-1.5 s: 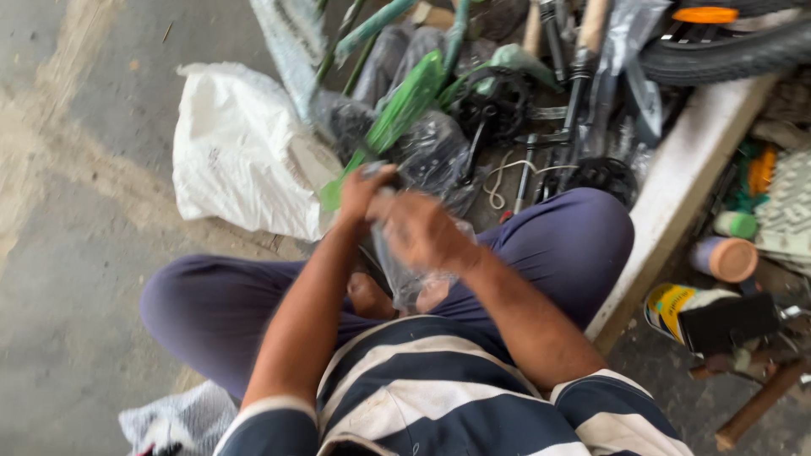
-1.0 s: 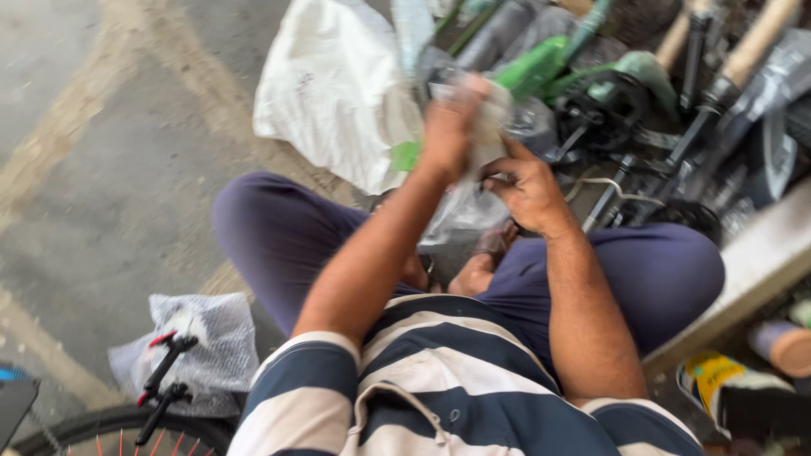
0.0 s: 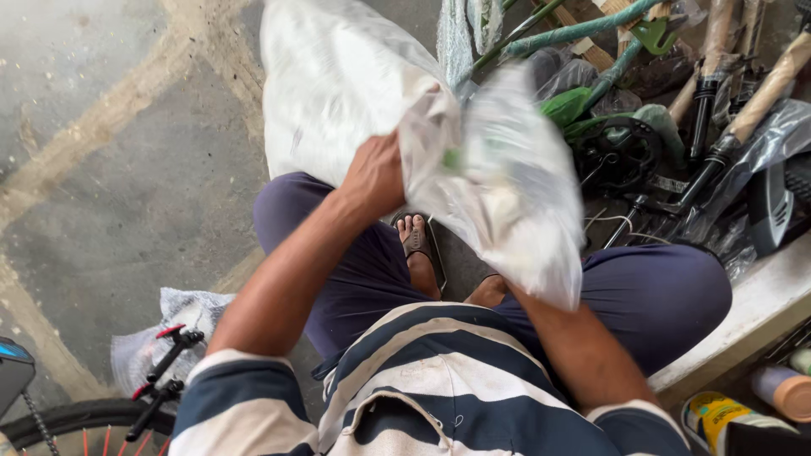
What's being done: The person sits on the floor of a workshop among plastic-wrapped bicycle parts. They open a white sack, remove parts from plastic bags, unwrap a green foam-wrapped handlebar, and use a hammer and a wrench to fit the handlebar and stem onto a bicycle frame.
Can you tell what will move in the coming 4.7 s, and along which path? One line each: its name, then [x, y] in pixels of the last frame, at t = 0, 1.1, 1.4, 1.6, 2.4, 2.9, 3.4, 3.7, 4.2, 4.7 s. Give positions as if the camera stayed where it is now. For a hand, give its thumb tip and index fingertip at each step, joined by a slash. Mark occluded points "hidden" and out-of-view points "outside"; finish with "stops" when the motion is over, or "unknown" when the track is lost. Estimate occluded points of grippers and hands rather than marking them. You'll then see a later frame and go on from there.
white woven sack: [342, 101] [320, 114] [327, 91] [329, 98] [353, 77] stops
green plastic sleeve: [564, 108] [564, 108] [564, 108] [532, 117] [551, 129] [476, 164] [439, 202] [432, 212] [431, 197] [412, 219]
left hand: [415, 158]/[429, 120] [241, 95]/[239, 34] [348, 152]/[356, 105] [376, 172]/[375, 139] [422, 188]/[417, 166] [471, 150]/[479, 141] [403, 150]/[439, 133] [408, 151]/[441, 144] [425, 171]/[416, 150] [436, 199]/[445, 207]
right hand: [471, 202]/[471, 189] [489, 168]/[489, 151] [477, 208]/[485, 176] [480, 195]/[469, 174] [476, 187]/[472, 179] [463, 196]/[466, 176] [460, 211]/[444, 207] [464, 216]/[448, 211] [458, 211]/[449, 206] [458, 224]/[455, 224]

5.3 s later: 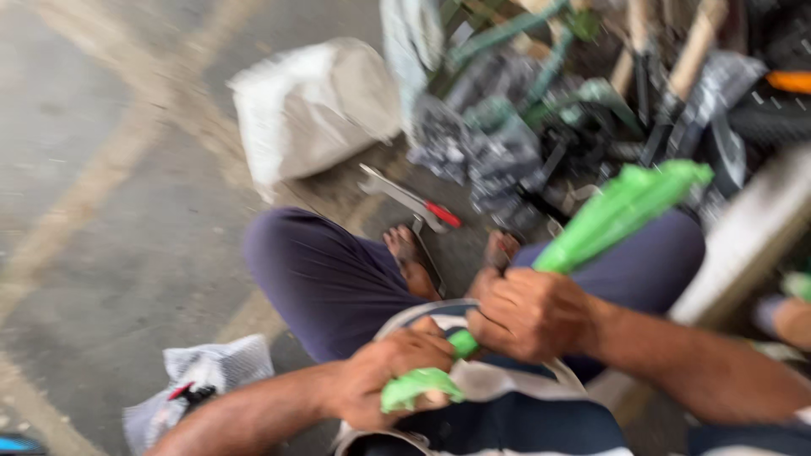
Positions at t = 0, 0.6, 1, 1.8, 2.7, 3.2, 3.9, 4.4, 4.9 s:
green plastic sleeve: [589, 234] [610, 151] [683, 152] [659, 178] stops
green plastic sleeve: [542, 111] [542, 111] [542, 111] [542, 111] [615, 112] [473, 172] [574, 308] [612, 233] [692, 159]
torn green plastic scraps: hidden [326, 380] [368, 225] [400, 208] hidden hidden hidden [352, 398] [351, 138]
left hand: [445, 404]/[418, 394] [351, 385]/[345, 367] [373, 227]/[369, 235] [414, 209]/[398, 206] [412, 195]/[416, 190] [432, 158]/[446, 138] [431, 444]/[406, 422] [345, 406]/[343, 390] [359, 139]/[358, 129]
right hand: [483, 331]/[485, 316] [533, 252]/[555, 255] [616, 193]/[606, 183] [560, 123]/[556, 119] [592, 125]/[595, 131] [505, 217]/[510, 204] [561, 290]/[588, 285] [617, 253]/[645, 232] [686, 195]/[717, 198]

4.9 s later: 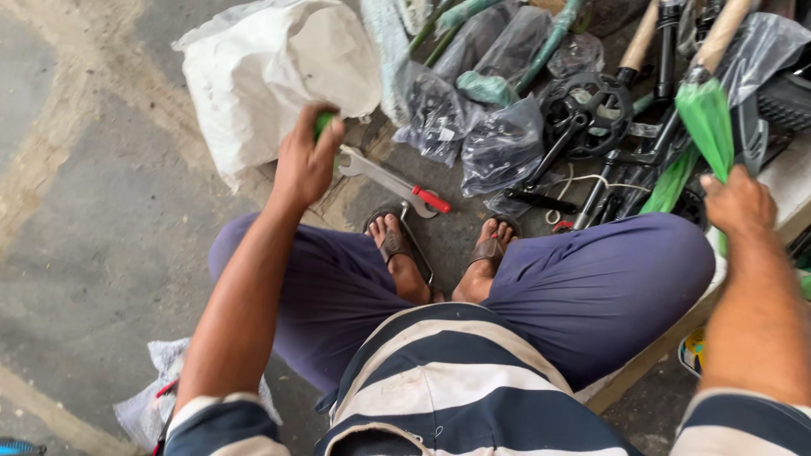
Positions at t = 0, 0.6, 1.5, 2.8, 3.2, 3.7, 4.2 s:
green plastic sleeve: [712, 133] [697, 146] stops
torn green plastic scraps: [324, 124] [331, 106] [338, 85] stops
labelled clear bag of black parts: [431, 118] [431, 118] [436, 124] [447, 186] [430, 181] [429, 148] [436, 159]
left hand: [333, 123]/[332, 108] [339, 81]/[297, 29] [353, 38]/[343, 36] [431, 164]/[413, 169] [406, 158]/[395, 160] [401, 154]/[386, 160] [433, 176]/[406, 170]
right hand: [698, 171]/[730, 174] [537, 170]/[553, 140] [443, 147]/[458, 143] [465, 207]/[468, 192] [451, 215]/[458, 197] [451, 221]/[459, 203] [445, 232]/[452, 215]

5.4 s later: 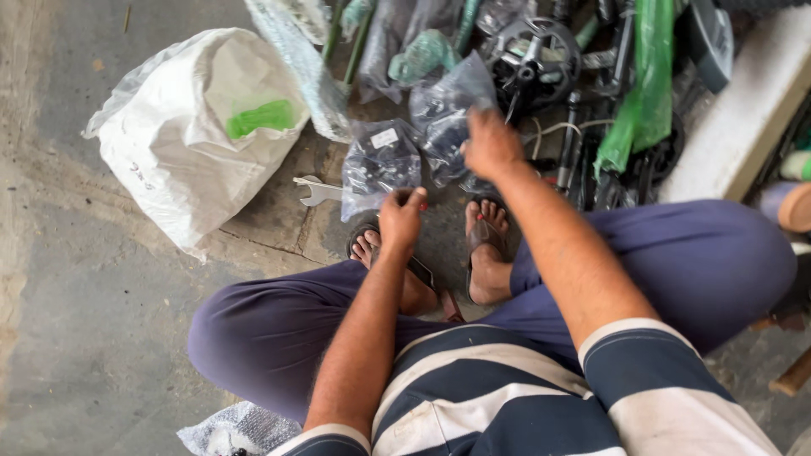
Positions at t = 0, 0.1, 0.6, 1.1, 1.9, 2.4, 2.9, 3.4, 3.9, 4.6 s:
clear bag of dark parts: [450, 114] [448, 120] [434, 158] [435, 172] [386, 165] [437, 178] [416, 192] [403, 213] [397, 223] [302, 265]
left hand: [423, 185]/[419, 189] [429, 190]/[422, 193] [400, 180]/[391, 177] [428, 182]/[424, 155] [324, 170]/[333, 150] [394, 158]/[386, 161] [408, 182]/[405, 171] [395, 180]/[383, 194] [374, 176]/[369, 194] [239, 235]/[244, 271]
right hand: [461, 146]/[470, 114] [463, 115]/[476, 58] [432, 159]/[434, 153] [439, 174]/[445, 165] [420, 203]/[434, 167] [420, 169]/[436, 174] [423, 179]/[421, 180] [399, 191]/[395, 164] [381, 197]/[380, 182] [311, 260]/[302, 251]

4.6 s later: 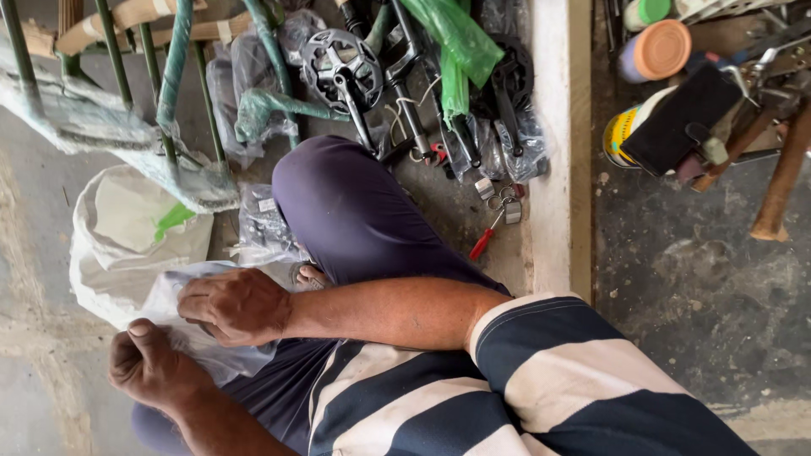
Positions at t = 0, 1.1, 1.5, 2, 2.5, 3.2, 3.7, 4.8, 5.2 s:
clear bag of dark parts: [203, 323] [242, 288] [276, 244] [292, 237] [277, 235] [300, 221] [308, 226] [299, 233] [290, 251]
left hand: [135, 322]/[164, 347] [189, 276]/[211, 285] [255, 223]/[269, 240] [273, 217]/[290, 232] [257, 217]/[272, 219] [298, 220]/[296, 214] [310, 218]/[307, 209] [298, 222]/[299, 217] [267, 229]/[269, 229]
right hand: [202, 317]/[187, 313] [254, 280]/[250, 266] [293, 249]/[286, 242] [322, 245]/[309, 229] [311, 228]/[306, 224] [320, 217]/[320, 212] [327, 221]/[325, 210] [313, 226]/[316, 221] [316, 254]/[316, 251]

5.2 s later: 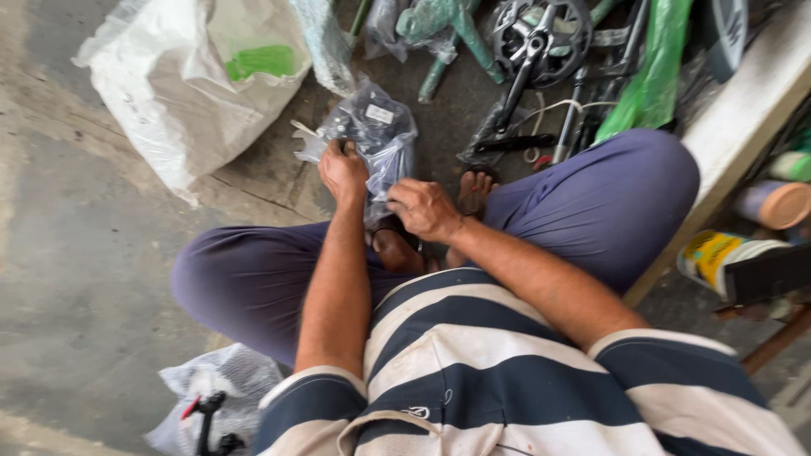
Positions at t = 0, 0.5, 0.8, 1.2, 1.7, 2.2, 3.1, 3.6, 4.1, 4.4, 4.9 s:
clear bag of dark parts: [384, 177] [389, 168] [390, 161] [385, 168] stops
green wrapped handlebar stem: [444, 15] [444, 15] [444, 15] [441, 34] [356, 117] [338, 176] [350, 204] [350, 208] [369, 240] [360, 245] [340, 211]
left hand: [352, 134]/[350, 134] [355, 136]/[353, 134] [359, 132]/[350, 130] [363, 127]/[347, 118] [358, 116]/[353, 101] [332, 154]/[314, 108] [351, 209]/[312, 151] [362, 194]/[348, 156] [369, 278]/[401, 215] [352, 268]/[373, 231] [296, 166]/[326, 141]
right hand: [396, 191]/[397, 189] [429, 126]/[434, 113] [445, 52]/[475, 5] [434, 74]/[457, 52] [405, 179]/[407, 145] [400, 200]/[407, 176] [399, 211]/[403, 185] [402, 222]/[399, 198] [421, 249]/[405, 236] [422, 252]/[399, 238] [403, 231]/[394, 211]

